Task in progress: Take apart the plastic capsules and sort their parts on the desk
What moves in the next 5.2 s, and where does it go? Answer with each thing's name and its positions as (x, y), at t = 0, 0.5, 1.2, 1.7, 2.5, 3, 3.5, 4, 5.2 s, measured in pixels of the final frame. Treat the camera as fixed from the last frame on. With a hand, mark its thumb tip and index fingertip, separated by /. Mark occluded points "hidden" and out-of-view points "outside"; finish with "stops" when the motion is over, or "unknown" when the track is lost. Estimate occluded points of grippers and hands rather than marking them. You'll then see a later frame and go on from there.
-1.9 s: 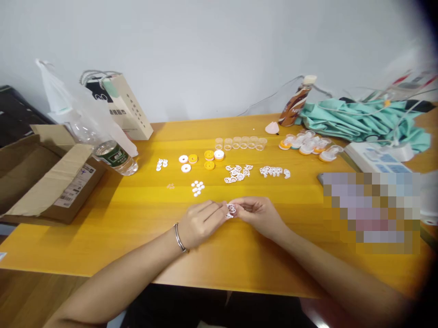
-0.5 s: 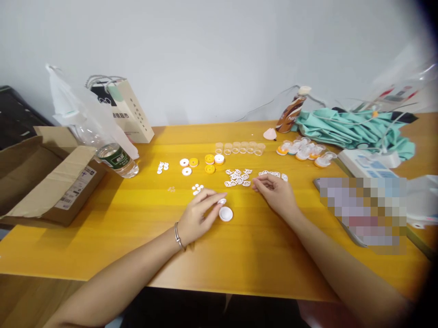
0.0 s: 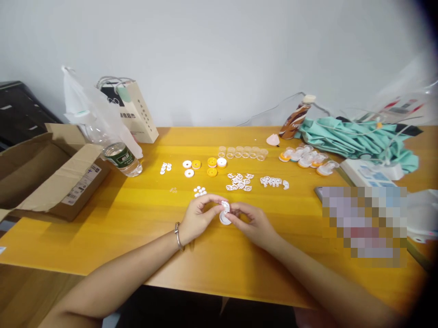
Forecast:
white perforated plastic piece: (225, 206) (227, 208) (226, 208) (228, 212) (227, 207) (229, 205) (231, 205) (231, 202) (238, 183)
left hand: (224, 206)/(225, 203) (229, 215)/(229, 205) (222, 214)/(230, 203) (221, 216)/(230, 208) (221, 209)/(226, 204) (220, 210)/(230, 201) (220, 210)/(232, 201) (224, 210)/(226, 198) (225, 212)/(230, 202)
right hand: (227, 216)/(224, 216) (228, 214)/(227, 219) (229, 206)/(227, 206) (231, 211)/(227, 213) (230, 213)/(226, 203) (231, 207)/(226, 204) (233, 207)/(226, 202) (235, 201)/(232, 200) (239, 181)/(240, 182)

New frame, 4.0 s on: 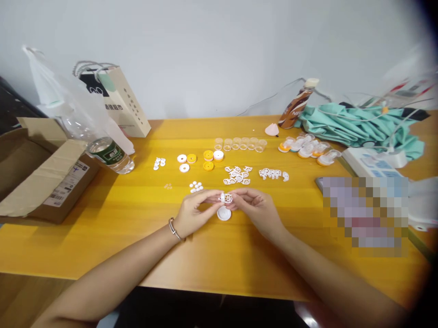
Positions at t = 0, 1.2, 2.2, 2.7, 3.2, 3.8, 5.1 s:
white round cap: (224, 213) (224, 213) (224, 213) (224, 213) (224, 213) (217, 196) (219, 165)
white perforated plastic piece: (228, 198) (236, 176) hidden hidden hidden hidden hidden
white perforated plastic disc: (224, 198) (223, 201) (270, 166) (283, 177) (287, 175) stops
left hand: (221, 206)/(223, 193) (222, 208)/(227, 197) (218, 206)/(223, 194) (218, 208)/(225, 199) (226, 223)/(227, 208) (217, 202)/(218, 191) (229, 180)/(233, 175)
right hand: (232, 197)/(230, 196) (237, 175)/(238, 176) (270, 166)/(267, 163) (277, 178)/(284, 178) (239, 213)/(241, 198) (227, 218)/(226, 210) (228, 218)/(227, 210)

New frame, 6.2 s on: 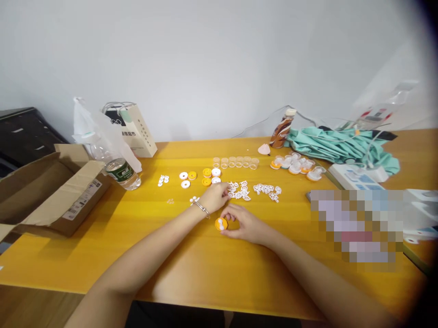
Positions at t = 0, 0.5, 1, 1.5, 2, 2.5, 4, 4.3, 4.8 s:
small white plastic tab: (220, 221) (221, 220) hidden hidden hidden (197, 200) hidden hidden hidden
left hand: (228, 196)/(231, 191) (223, 223)/(226, 216) (218, 222)/(224, 224) (218, 222)/(219, 222) (217, 223)/(218, 222) (197, 202)/(198, 203) (218, 225)/(222, 226) (218, 223)/(222, 224) (220, 224)/(218, 223)

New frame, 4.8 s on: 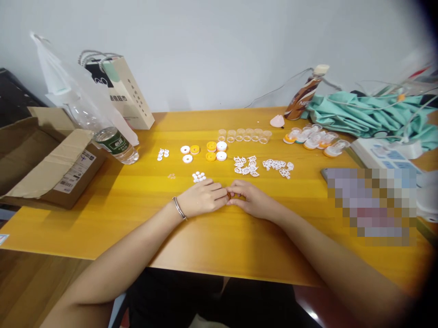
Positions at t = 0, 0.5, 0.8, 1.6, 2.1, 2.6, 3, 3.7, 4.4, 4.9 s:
small white plastic tab: (226, 200) (227, 199) (228, 198) hidden hidden (226, 189) (198, 174) hidden hidden hidden
left hand: (226, 200)/(224, 199) (225, 199)/(225, 197) (224, 197)/(226, 197) (226, 198)/(227, 197) (226, 198)/(228, 196) (225, 190)/(225, 189) (197, 175)/(196, 177) (219, 192)/(219, 190) (221, 195)/(223, 193) (221, 195)/(222, 194)
right hand: (228, 200)/(228, 202) (229, 198)/(227, 200) (228, 201)/(225, 192) (227, 202)/(230, 197) stops

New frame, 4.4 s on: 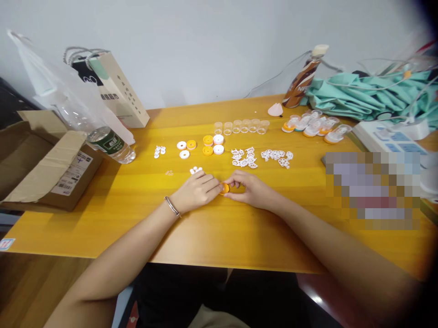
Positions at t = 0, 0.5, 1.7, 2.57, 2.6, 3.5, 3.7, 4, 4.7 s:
tiny metal pin: hidden hidden hidden (222, 184) (222, 184) (169, 171) (169, 173) (169, 174) hidden
left hand: (219, 189)/(221, 187) (219, 189)/(220, 187) (220, 189)/(220, 188) (221, 185)/(221, 185) (220, 184)/(220, 183) (168, 172)/(168, 174) (169, 172)/(168, 174) (167, 172)/(167, 173) (223, 194)/(224, 184)

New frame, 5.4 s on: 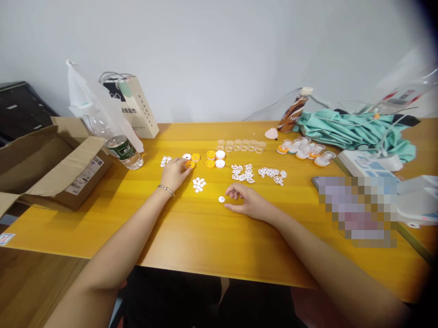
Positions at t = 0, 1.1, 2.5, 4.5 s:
small white disc: (222, 199) (222, 199) (170, 166) hidden
clear and orange plastic capsule: (324, 159) (324, 159) (324, 156) (229, 202)
left hand: (191, 167)/(189, 163) (192, 172)/(195, 168) (177, 164)/(177, 167) unknown
right hand: (227, 205)/(227, 197) (227, 204)/(227, 198) (310, 156)/(328, 154) (227, 208)/(227, 199)

